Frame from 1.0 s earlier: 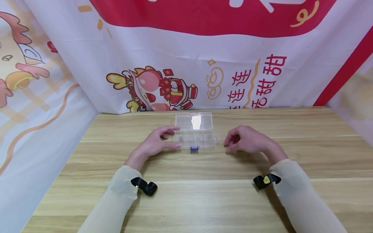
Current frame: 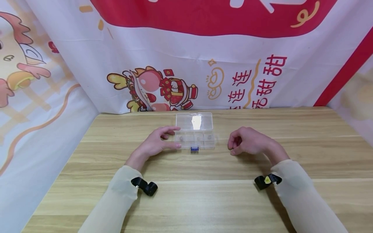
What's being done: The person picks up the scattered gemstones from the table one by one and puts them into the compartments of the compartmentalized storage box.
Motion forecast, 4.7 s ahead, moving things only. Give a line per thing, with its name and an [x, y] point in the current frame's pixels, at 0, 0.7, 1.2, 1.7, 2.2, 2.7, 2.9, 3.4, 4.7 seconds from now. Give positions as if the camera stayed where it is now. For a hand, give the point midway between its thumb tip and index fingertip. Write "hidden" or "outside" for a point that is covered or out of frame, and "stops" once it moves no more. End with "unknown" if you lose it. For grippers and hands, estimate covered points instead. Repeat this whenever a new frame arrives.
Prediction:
small clear gemstone: hidden [229, 151] [229, 151] [228, 150] [225, 147] [220, 143] [219, 140] [215, 139] [213, 137]
right hand: [227, 151] [227, 151] [227, 150] [226, 149] [223, 145] [218, 141] [217, 140] [214, 140] [211, 139]

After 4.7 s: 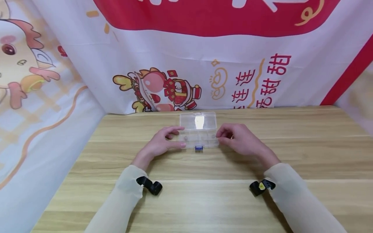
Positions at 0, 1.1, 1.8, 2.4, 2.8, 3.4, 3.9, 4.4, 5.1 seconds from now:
small clear gemstone: [216, 137] [199, 138] [195, 140] [196, 137] hidden hidden hidden hidden hidden
right hand: [215, 139] [197, 139] [193, 141] [194, 138] [207, 134] [224, 135] [236, 136] [247, 143] [248, 146]

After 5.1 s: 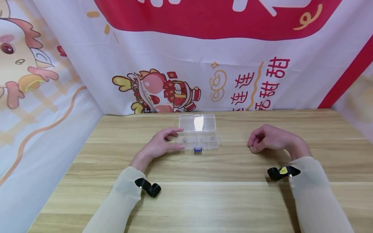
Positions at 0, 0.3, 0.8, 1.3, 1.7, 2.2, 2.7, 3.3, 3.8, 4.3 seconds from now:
small olive gemstone: [251, 149] [243, 144] [237, 137] [234, 136] [232, 135] [228, 136] [220, 137] [215, 135] [208, 135] [203, 135]
right hand: [247, 148] [240, 144] [235, 139] [233, 138] [231, 137] [227, 136] [220, 137] [214, 136] [207, 137] [201, 136]

